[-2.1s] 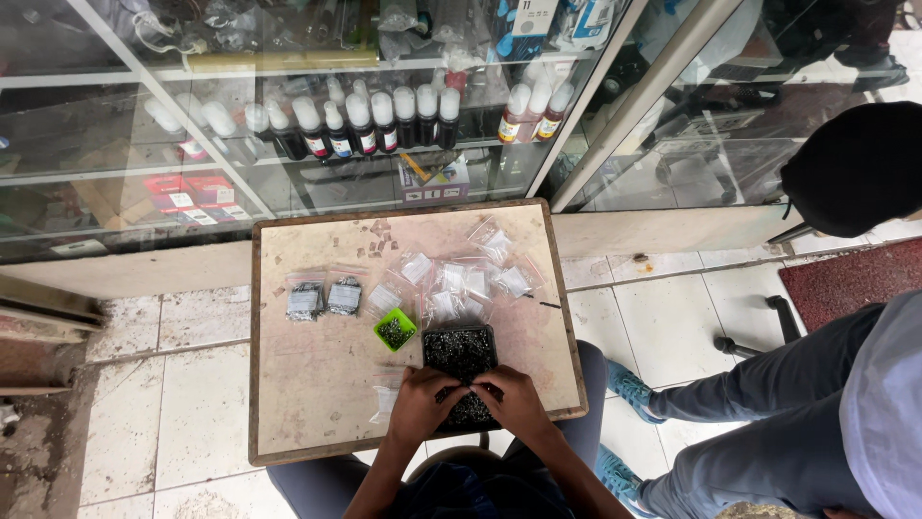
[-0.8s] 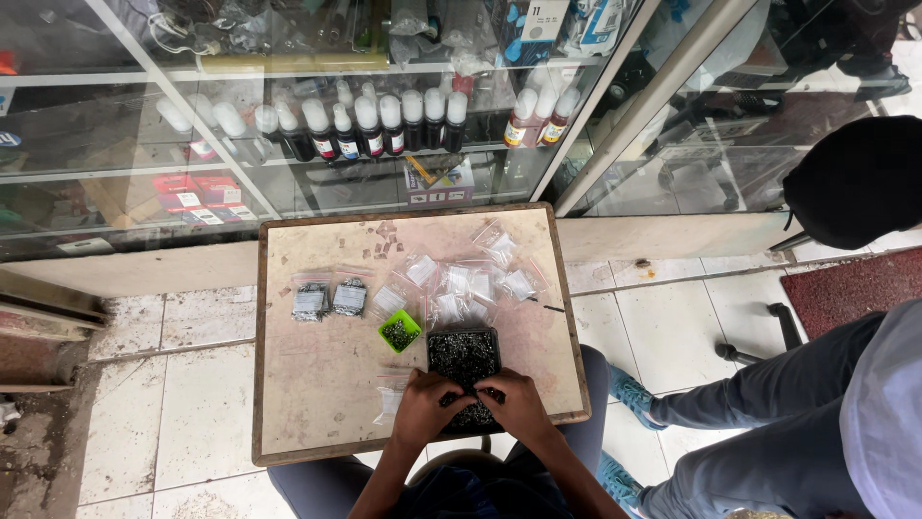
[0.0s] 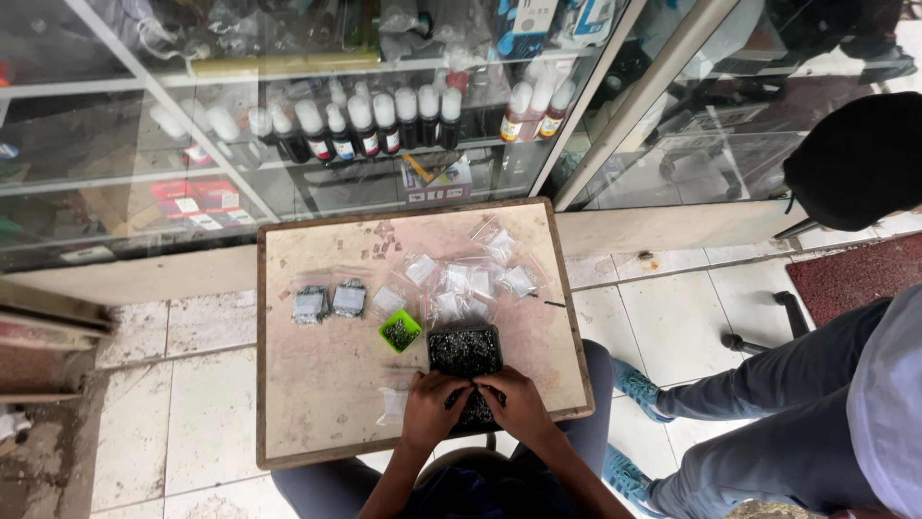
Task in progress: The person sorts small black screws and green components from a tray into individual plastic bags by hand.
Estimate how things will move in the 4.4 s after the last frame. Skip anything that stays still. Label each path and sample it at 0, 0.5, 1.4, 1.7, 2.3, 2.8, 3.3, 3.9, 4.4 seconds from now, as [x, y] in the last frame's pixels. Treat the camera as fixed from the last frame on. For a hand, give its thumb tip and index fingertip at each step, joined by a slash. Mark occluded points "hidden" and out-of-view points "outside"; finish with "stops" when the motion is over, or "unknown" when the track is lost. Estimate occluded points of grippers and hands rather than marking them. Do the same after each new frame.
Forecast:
small black screws: [471, 385] [450, 375] hidden hidden hidden hidden hidden hidden hidden
left hand: [471, 386]/[468, 386] [454, 379]/[446, 370] [382, 356]/[369, 340] [453, 405]/[446, 398] [460, 411]/[455, 405] [466, 410]/[464, 409] [468, 407]/[468, 408] [475, 403]/[473, 402] [468, 411]/[468, 404]
right hand: [483, 388]/[474, 380] [477, 385]/[472, 377] [411, 335]/[401, 334] [463, 381]/[461, 369] [478, 406]/[476, 405] [481, 402]/[479, 404] [482, 402]/[474, 400] stops

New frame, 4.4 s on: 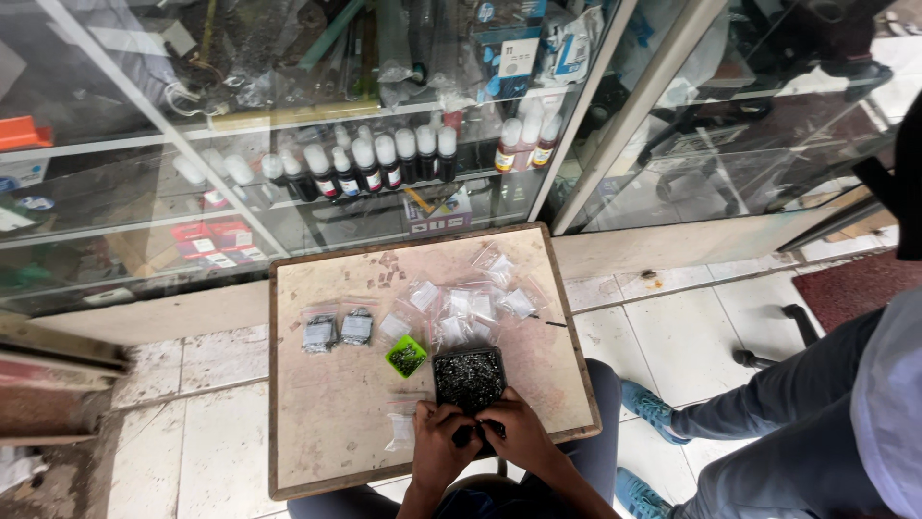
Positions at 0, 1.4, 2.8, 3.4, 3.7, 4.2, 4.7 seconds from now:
small black screws: hidden hidden [476, 422] [471, 424] [453, 406] [388, 364] hidden
left hand: [475, 433]/[475, 427] [477, 427]/[475, 427] [479, 426]/[477, 422] [473, 428]/[471, 424] [453, 409]/[451, 405] [396, 372]/[385, 362] [459, 424]/[453, 423]
right hand: [483, 423]/[476, 422] [490, 428]/[486, 428] [487, 426]/[484, 422] [480, 427]/[477, 422] [479, 425]/[481, 416] [440, 371]/[436, 359] [481, 431]/[485, 428]

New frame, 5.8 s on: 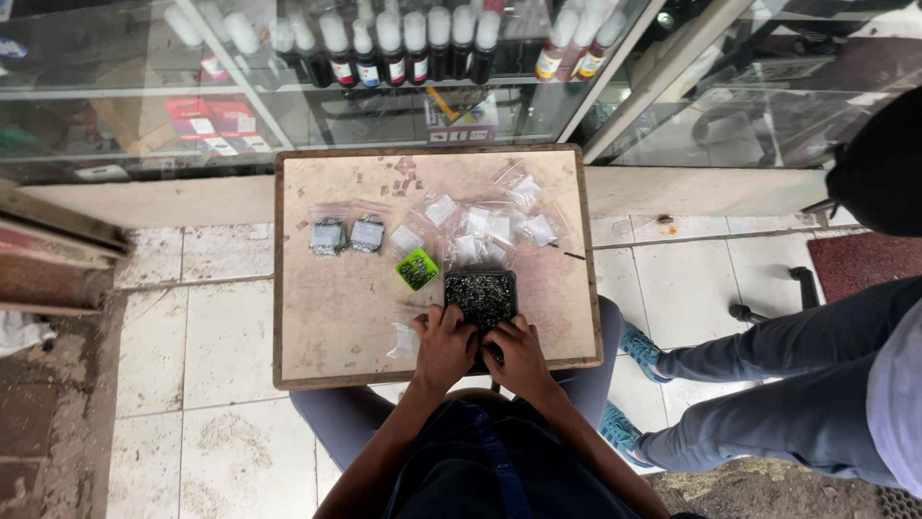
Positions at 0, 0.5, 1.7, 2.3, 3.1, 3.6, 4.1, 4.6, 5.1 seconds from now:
small black screws: hidden hidden [482, 339] [410, 279] hidden hidden hidden hidden hidden
left hand: [476, 339]/[470, 338] [477, 333]/[474, 330] [477, 330]/[477, 332] [411, 285]/[407, 276] [468, 340]/[462, 346] [472, 332]/[465, 332] [459, 319]/[452, 320] [398, 277]/[394, 281] [411, 275]/[404, 282]
right hand: [484, 347]/[486, 349] [484, 347]/[490, 343] [493, 352]/[494, 347] [465, 298]/[460, 299] [487, 346]/[489, 344] [500, 326]/[490, 323] [480, 334]/[481, 330] [483, 337]/[485, 333] [483, 336]/[489, 336]

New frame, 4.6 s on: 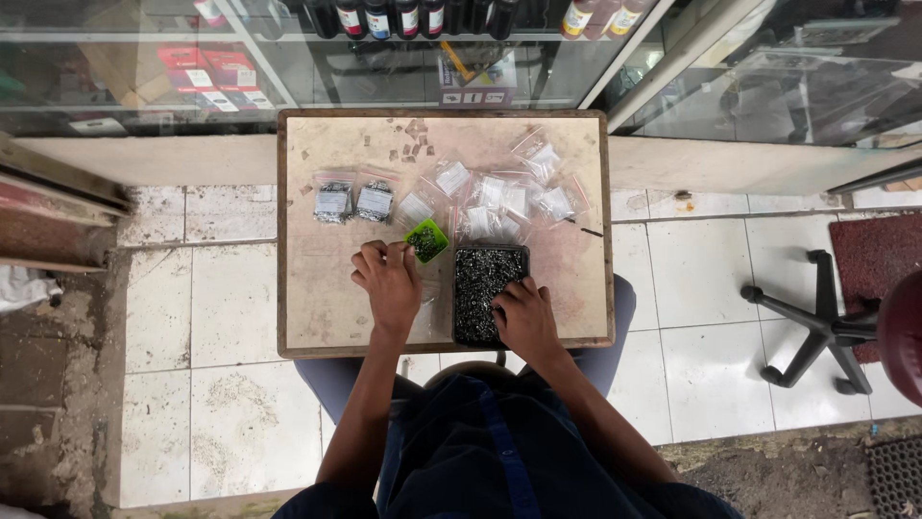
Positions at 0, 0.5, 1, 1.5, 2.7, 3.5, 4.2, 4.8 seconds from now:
small black screws: hidden hidden hidden hidden hidden [478, 306] [417, 245] [417, 239]
left hand: [408, 249]/[404, 253] [422, 247]/[414, 254] [485, 320]/[481, 320] [488, 318]/[483, 321] [479, 318]/[481, 318] [479, 309]/[469, 297] [416, 249]/[410, 237] [423, 241]/[411, 231]
right hand: [494, 313]/[497, 309] [494, 312]/[500, 313] [497, 310]/[499, 313] [499, 307]/[497, 308] [500, 303]/[491, 300] [496, 308]/[494, 306] [484, 274]/[478, 271] [494, 280]/[487, 275]

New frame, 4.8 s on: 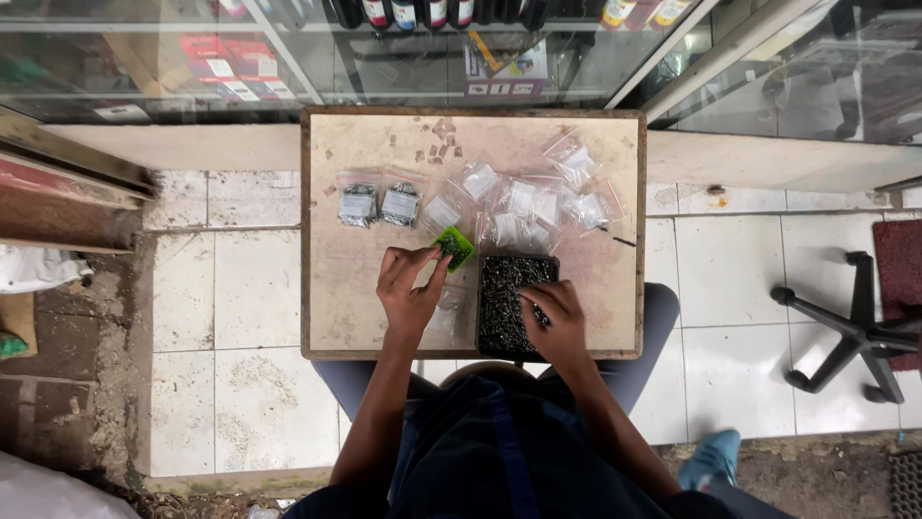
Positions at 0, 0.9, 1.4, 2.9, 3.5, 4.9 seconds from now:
left hand: [450, 255]/[440, 246] [501, 318]/[491, 330] [518, 299]/[504, 303] [439, 269]/[428, 253] [498, 308]/[496, 320] [469, 267]/[452, 274]
right hand: [523, 296]/[516, 291] [516, 325]/[515, 323] [534, 306]/[532, 304] [481, 274]/[482, 273] [519, 314]/[519, 311] [525, 296]/[517, 294]

